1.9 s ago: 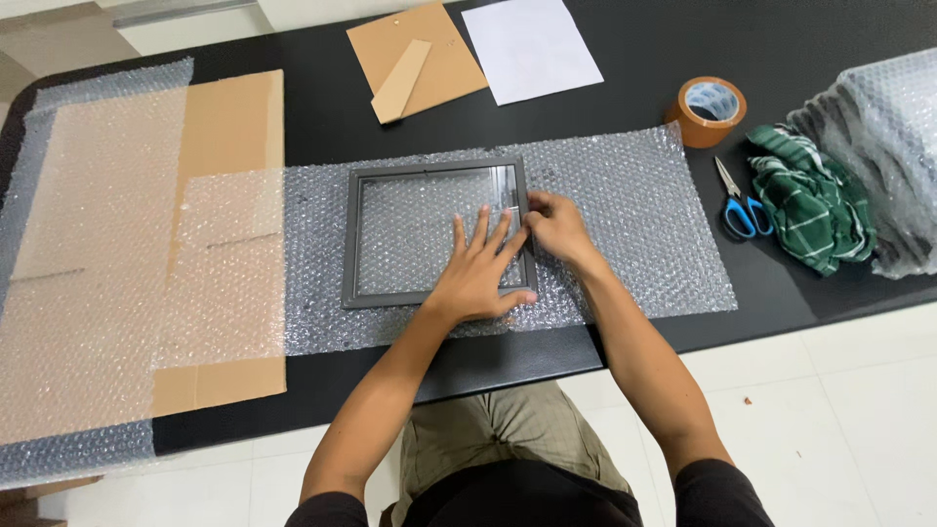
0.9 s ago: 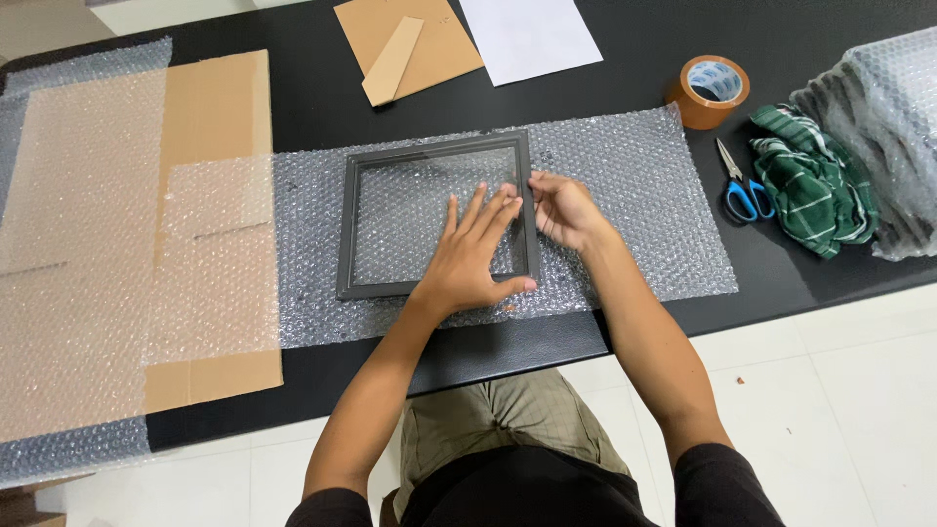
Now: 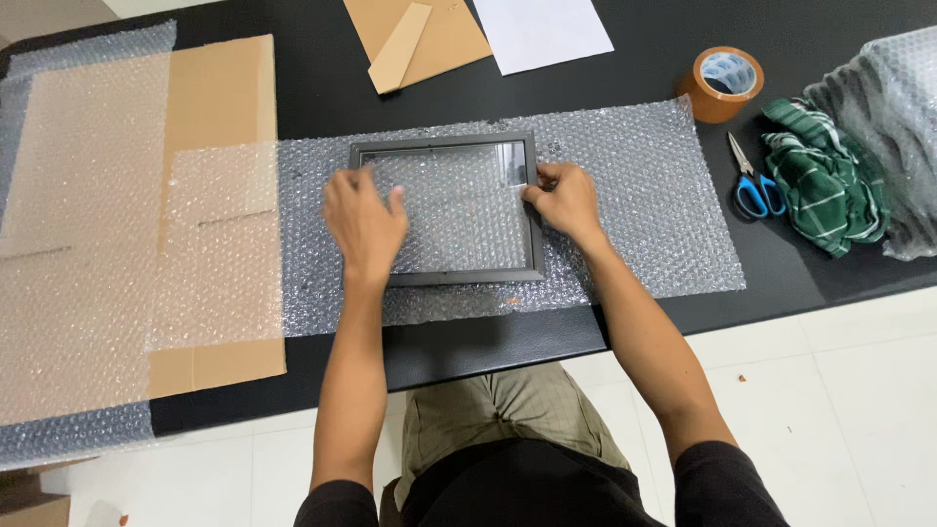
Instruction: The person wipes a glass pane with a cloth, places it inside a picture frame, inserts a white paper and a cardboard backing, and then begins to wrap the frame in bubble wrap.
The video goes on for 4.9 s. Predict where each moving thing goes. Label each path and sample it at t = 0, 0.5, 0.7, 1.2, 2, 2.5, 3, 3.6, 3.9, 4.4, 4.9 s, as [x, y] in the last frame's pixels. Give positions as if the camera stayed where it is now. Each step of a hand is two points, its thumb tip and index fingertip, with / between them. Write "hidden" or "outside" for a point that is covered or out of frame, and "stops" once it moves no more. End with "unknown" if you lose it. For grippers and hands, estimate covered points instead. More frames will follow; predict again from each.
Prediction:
green plaid cloth: [824, 177] [824, 177] [824, 177] [824, 177] [824, 177] [824, 177] [845, 147] [389, 190] [355, 214] [454, 140] [431, 219]
left hand: [403, 190]/[380, 174] [354, 196]/[344, 199] [352, 200]/[347, 201] [359, 198]/[345, 200] [448, 201]/[428, 166] [384, 208]/[370, 192] [538, 208]/[528, 182] [342, 260]/[341, 246] [345, 260]/[341, 258] [333, 266]/[337, 245] [328, 270]/[336, 244]
right hand: [522, 191]/[529, 181] [525, 192]/[535, 170] [526, 193]/[534, 171] [526, 191]/[536, 169] [478, 212]/[480, 175] [569, 154]/[577, 137] [846, 179]/[888, 148] [409, 223]/[404, 202] [376, 252]/[371, 228] [447, 151]/[451, 127] [430, 241]/[425, 219]

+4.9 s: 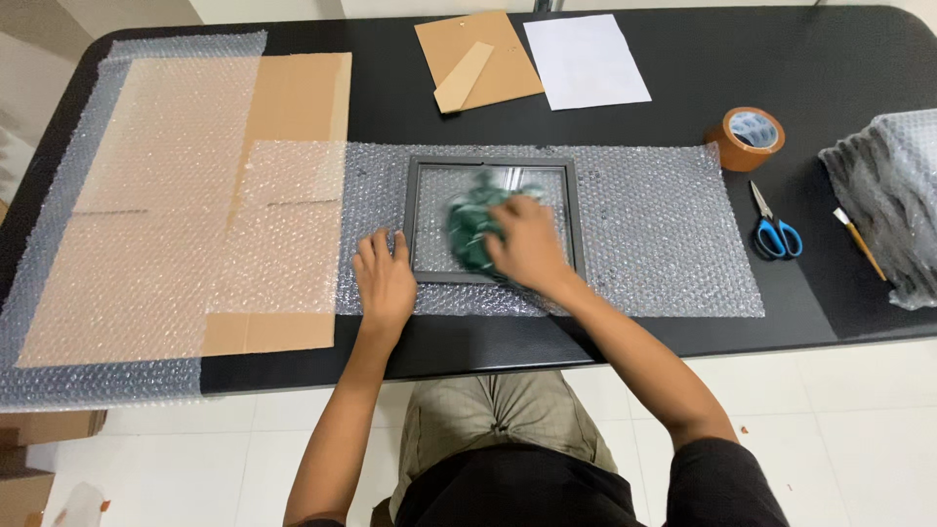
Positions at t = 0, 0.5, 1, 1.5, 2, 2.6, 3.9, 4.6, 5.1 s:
green plaid cloth: [486, 227] [570, 203] [717, 215] stops
white paper sheet: [586, 62] [586, 62] [586, 62] [586, 62] [586, 62] [586, 62] [603, 63] [584, 140] [506, 218]
left hand: [391, 260]/[399, 239] [397, 247]/[399, 235] [399, 246]/[403, 229] [399, 246]/[409, 232] [406, 240]/[410, 229] [429, 231]/[414, 201] [572, 122]/[571, 123] [525, 152]/[516, 146] [432, 230]/[428, 209]
right hand: [484, 246]/[481, 226] [570, 206]/[578, 180] [603, 219]/[624, 204] [573, 235]/[581, 220] [576, 237]/[584, 222] [607, 230]/[617, 201] [625, 116]/[635, 114] [635, 175]/[683, 162] [560, 217]/[577, 175]

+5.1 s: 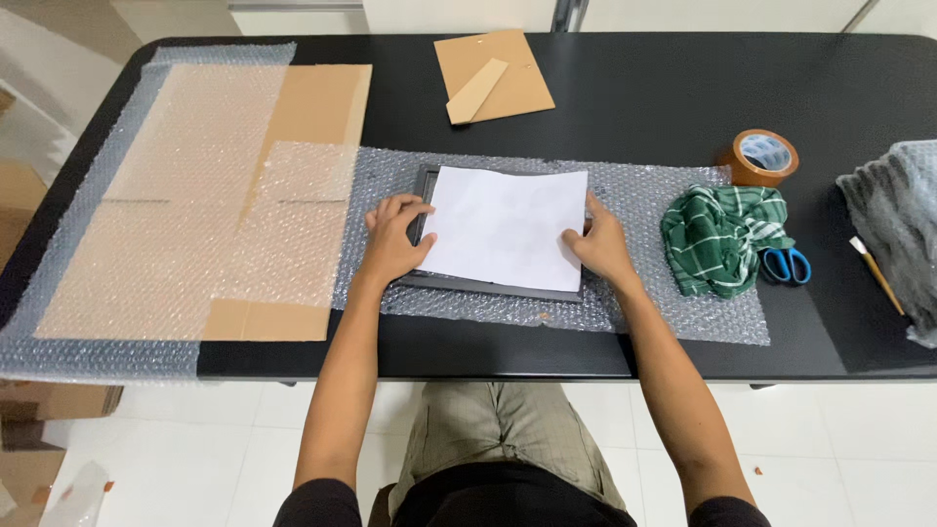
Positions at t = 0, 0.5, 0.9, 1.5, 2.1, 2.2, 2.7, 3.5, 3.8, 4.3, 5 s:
green plaid cloth: [720, 237] [720, 237] [720, 237] [720, 237] [720, 237] [720, 237] [720, 237] [720, 237] [714, 218] [576, 197] [544, 95]
white paper sheet: [505, 227] [490, 228] [495, 221] [495, 216] [477, 215] stops
brown cardboard backing with stand: [493, 75] [493, 75] [493, 75] [493, 75] [493, 75] [493, 75] [488, 80] [535, 119] [582, 171] [600, 177] [571, 182]
left hand: [433, 236]/[430, 215] [433, 241]/[432, 223] [491, 216]/[485, 189] [476, 218]/[466, 188] [487, 216]/[477, 203] [485, 219]/[475, 203] [472, 137]/[456, 119] [478, 172]/[473, 157] [518, 238]/[511, 212] [549, 254]/[545, 219] [518, 250]/[515, 218]
right hand: [561, 231]/[581, 190] [555, 244]/[565, 214] [500, 230]/[503, 196] [511, 232]/[526, 194] [620, 191]/[649, 161] [565, 178]/[577, 155] [530, 117]/[545, 99] [586, 169]/[598, 163] [680, 228]/[741, 211] [576, 250]/[588, 224] [547, 140]/[549, 103]

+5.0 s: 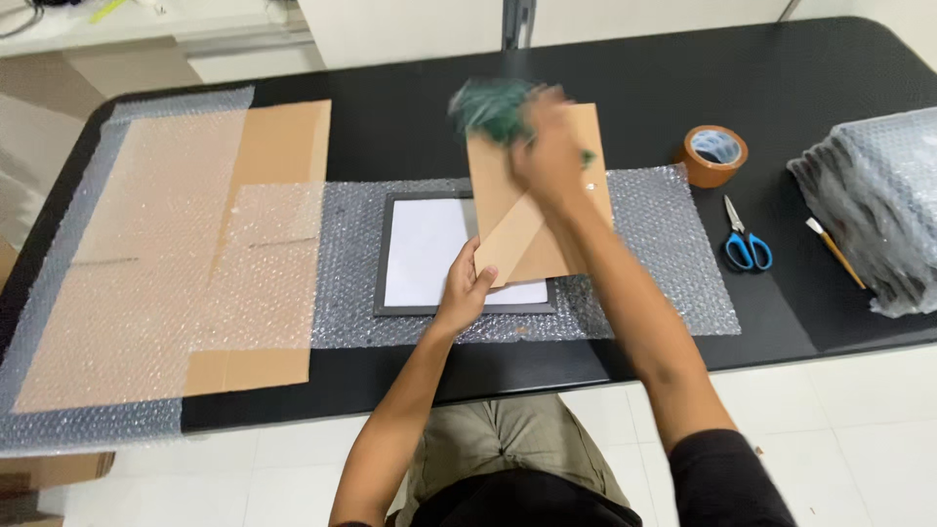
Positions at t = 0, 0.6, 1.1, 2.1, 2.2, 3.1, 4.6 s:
green plaid cloth: [501, 114] [502, 241] [613, 191] [522, 165] [526, 172] [479, 191] [636, 230]
brown cardboard backing with stand: [539, 195] [512, 170] [528, 167] [506, 187] [500, 181] [535, 197] [494, 241]
left hand: [494, 269]/[488, 237] [481, 256]/[470, 226] [475, 254]/[445, 204] [460, 250]/[468, 239] [460, 246]/[467, 237] [472, 259]/[479, 245] [388, 267]/[378, 254]
right hand: [510, 157]/[507, 122] [500, 260]/[504, 228] [579, 207]/[591, 200] [493, 231]/[500, 186] [519, 210]/[535, 161] [479, 241]/[477, 189] [567, 224]/[559, 208]

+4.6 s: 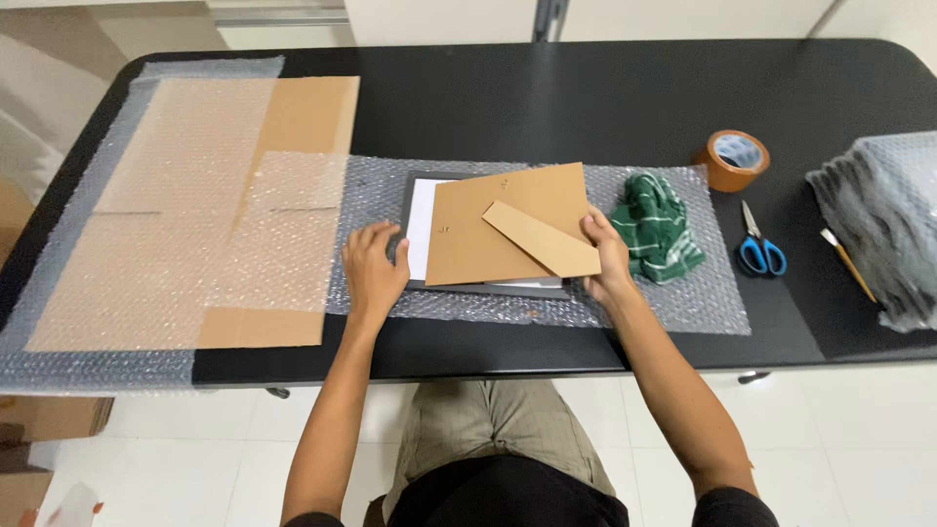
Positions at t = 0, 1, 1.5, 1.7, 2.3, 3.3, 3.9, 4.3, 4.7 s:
green plaid cloth: [656, 227] [656, 227] [656, 227] [656, 227] [656, 227] [644, 213] [504, 212] [443, 199] [434, 237]
brown cardboard backing with stand: [512, 225] [481, 229] stops
left hand: [407, 241]/[399, 228] [405, 260]/[399, 249] [405, 262]/[400, 248] [406, 259]/[401, 244] [476, 195]/[479, 170] [465, 252]/[460, 233] [471, 273]/[466, 262] [456, 284]/[452, 280] [449, 294]/[447, 289]
right hand: [587, 214]/[579, 199] [538, 238]/[557, 220] [536, 244]/[553, 222] [536, 243]/[553, 218] [489, 189]/[479, 179] [634, 235]/[657, 190] [488, 223]/[496, 194] [427, 223]/[422, 196] [445, 239]/[428, 209]

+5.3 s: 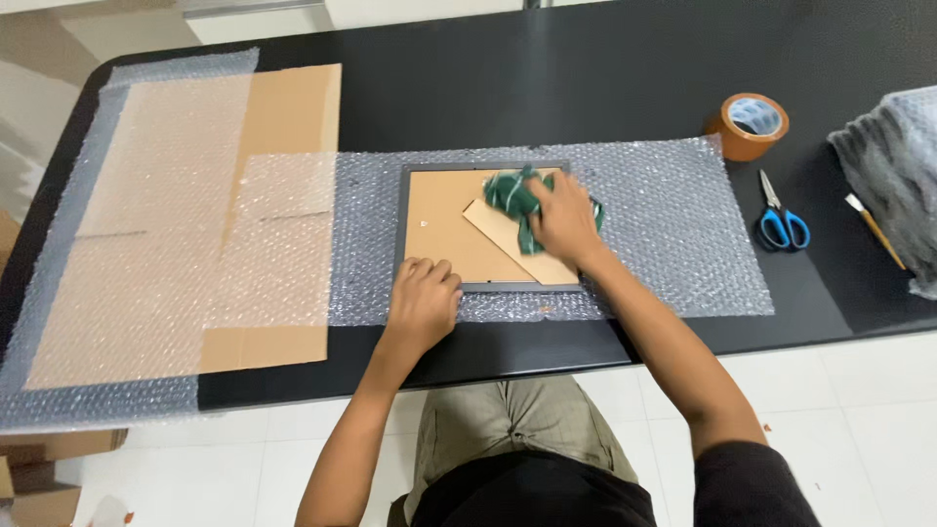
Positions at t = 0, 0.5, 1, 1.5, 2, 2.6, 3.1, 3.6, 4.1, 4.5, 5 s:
green plaid cloth: [527, 205] [552, 186] [669, 197] stops
left hand: [462, 293]/[454, 286] [461, 287]/[454, 287] [470, 182]/[475, 163] [473, 184]/[477, 164] [470, 183]/[476, 170] [400, 185]/[417, 176] [393, 199]/[415, 199] [420, 208]/[423, 212] [557, 217]/[554, 213] stops
right hand: [531, 216]/[523, 188] [552, 209]/[551, 179] [576, 160]/[593, 141] [494, 174]/[482, 164] [491, 176]/[480, 176] [436, 200]/[434, 201] [417, 212]/[417, 219] [433, 223]/[434, 225] [580, 209]/[580, 211] [572, 217]/[579, 212] [563, 222]/[582, 204]

